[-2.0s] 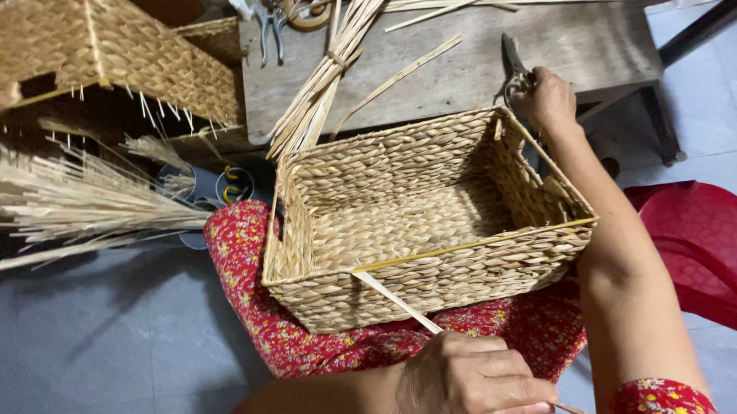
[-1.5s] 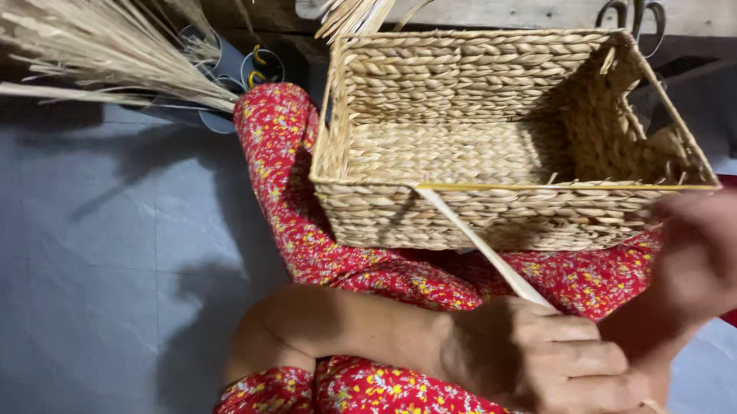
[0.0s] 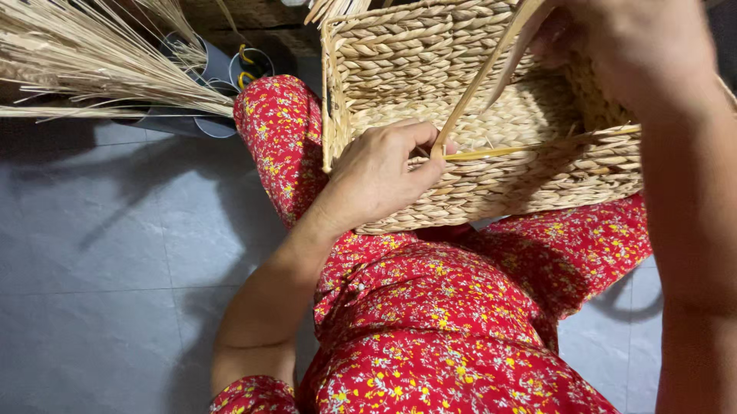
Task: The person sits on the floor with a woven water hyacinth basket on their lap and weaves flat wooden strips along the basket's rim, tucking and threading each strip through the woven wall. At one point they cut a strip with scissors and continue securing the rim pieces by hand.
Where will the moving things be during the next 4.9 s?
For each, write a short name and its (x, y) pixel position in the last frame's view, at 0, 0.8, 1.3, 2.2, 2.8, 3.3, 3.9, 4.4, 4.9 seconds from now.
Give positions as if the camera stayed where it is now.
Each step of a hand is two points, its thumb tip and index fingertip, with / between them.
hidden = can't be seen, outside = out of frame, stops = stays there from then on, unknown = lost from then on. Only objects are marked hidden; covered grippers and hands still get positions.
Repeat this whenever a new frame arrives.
flat pale weaving strip: (497, 55) (444, 91) (446, 132) (464, 232) (478, 267) (450, 61) (471, 71) (444, 99) (451, 112)
left hand: (444, 156)/(442, 149) (435, 162)/(422, 155) (436, 146)/(424, 150) (434, 139)/(422, 145) (419, 166)/(437, 151) (447, 164)/(429, 147) (447, 170)/(431, 154) (444, 166)/(430, 151) (442, 152)/(426, 153)

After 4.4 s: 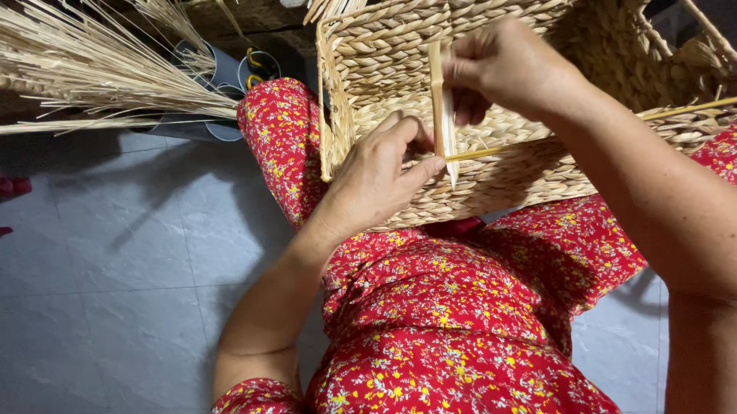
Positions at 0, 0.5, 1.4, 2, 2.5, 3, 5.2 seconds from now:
flat pale weaving strip: (440, 92) (445, 106) (550, 213) (468, 55) (481, 62) (459, 81) (499, 57)
left hand: (441, 162)/(427, 146) (439, 147)/(425, 148) (437, 173)/(434, 157) (454, 154)/(441, 148) (458, 154)/(442, 143) (454, 151)/(440, 142) (456, 139)/(454, 144)
right hand: (442, 70)/(446, 88) (473, 196)/(477, 188) (559, 226)/(532, 218) unknown

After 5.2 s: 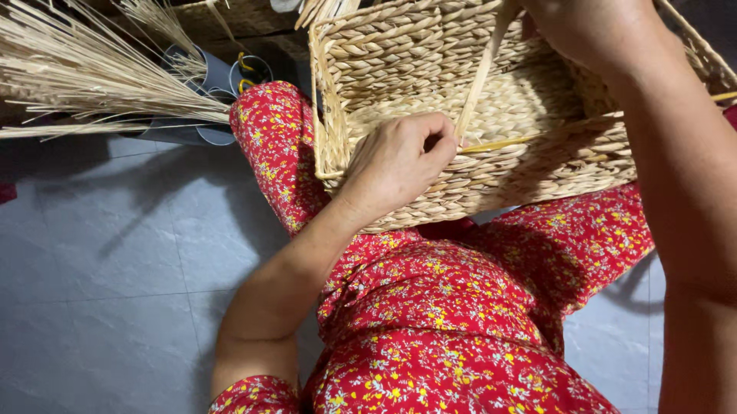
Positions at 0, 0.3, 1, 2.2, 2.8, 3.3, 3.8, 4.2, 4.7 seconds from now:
flat pale weaving strip: (489, 58) (489, 51) (455, 96) (560, 177) (465, 106) (483, 62) (465, 87) (457, 121) (548, 206)
left hand: (449, 138)/(447, 144) (453, 137)/(445, 144) (457, 163)/(440, 147) (454, 159)/(446, 143) (454, 156)/(455, 147) (479, 134)/(467, 138) (460, 146)/(443, 145) (460, 143)/(443, 148) (458, 141)/(439, 150)

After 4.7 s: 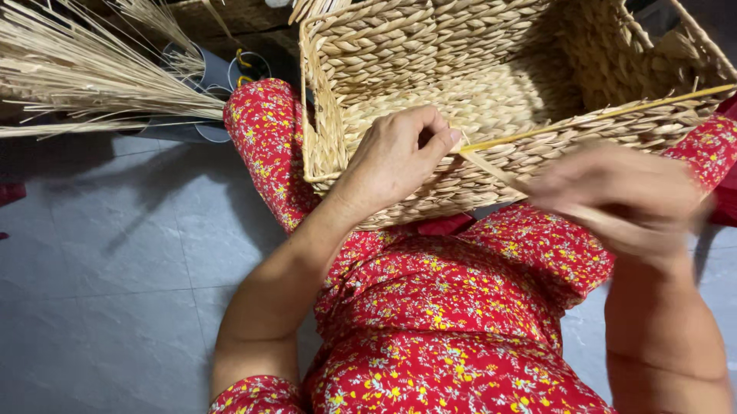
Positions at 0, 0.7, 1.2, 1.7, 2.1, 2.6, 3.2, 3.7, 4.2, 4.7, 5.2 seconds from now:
flat pale weaving strip: (547, 198) (570, 174) (462, 98) (498, 51) (465, 66) (464, 86) (465, 102) (526, 208) (587, 206) (478, 89) (502, 68)
left hand: (455, 133)/(436, 142) (460, 158)/(462, 142) (467, 153)/(465, 144) (473, 130)/(464, 133) (458, 127)/(448, 136) (461, 139)/(454, 135) (458, 136)/(453, 141) (459, 130)/(440, 145) (468, 156)/(470, 142) (469, 150)/(458, 145) (478, 143)/(462, 136)
right hand: (557, 210)/(553, 198) (594, 178)/(577, 179) (478, 57)/(469, 66) unknown

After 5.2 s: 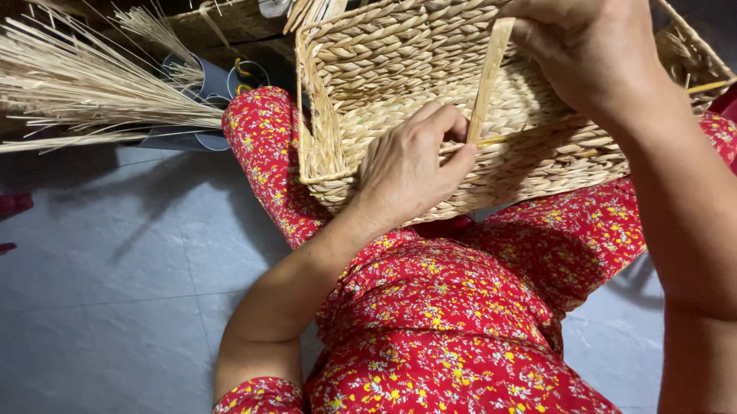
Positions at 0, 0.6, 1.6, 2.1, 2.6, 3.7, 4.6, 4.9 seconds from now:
flat pale weaving strip: (491, 71) (473, 99) (535, 225) (543, 74) (508, 62) (491, 102) (522, 180) (564, 186)
left hand: (470, 146)/(454, 139) (467, 158)/(452, 135) (468, 135)/(451, 140) (481, 153)/(467, 139) (480, 137)/(463, 129) (475, 159)/(464, 129) (484, 133)/(470, 124) (495, 137)/(490, 130)
right hand: (509, 31)/(506, 22) (473, 74)/(464, 83) (577, 263)/(578, 258) (666, 4)/(640, 27) (536, 15)/(541, 16) (481, 117)/(460, 100) (530, 186)/(548, 186) (620, 206)/(628, 189)

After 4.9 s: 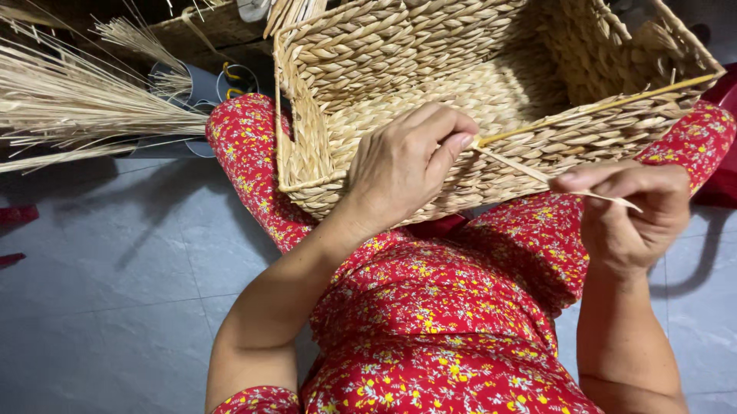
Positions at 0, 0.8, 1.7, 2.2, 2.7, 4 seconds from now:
woven water hyacinth basket: (472, 101) (473, 105) (477, 108) (474, 103) (471, 100) (431, 81)
flat pale weaving strip: (553, 182) (520, 59) (495, 112) (500, 112) (496, 106) hidden
left hand: (475, 135)/(470, 127) (484, 127)/(469, 128) (485, 148)/(464, 116) (478, 132)/(466, 126) (476, 128)/(463, 133) (490, 89)/(494, 84)
right hand: (611, 202)/(620, 182) (565, 10)/(559, 4) (489, 112)/(476, 105) (505, 120)/(478, 114) (528, 131)/(521, 111) (508, 120)/(511, 92)

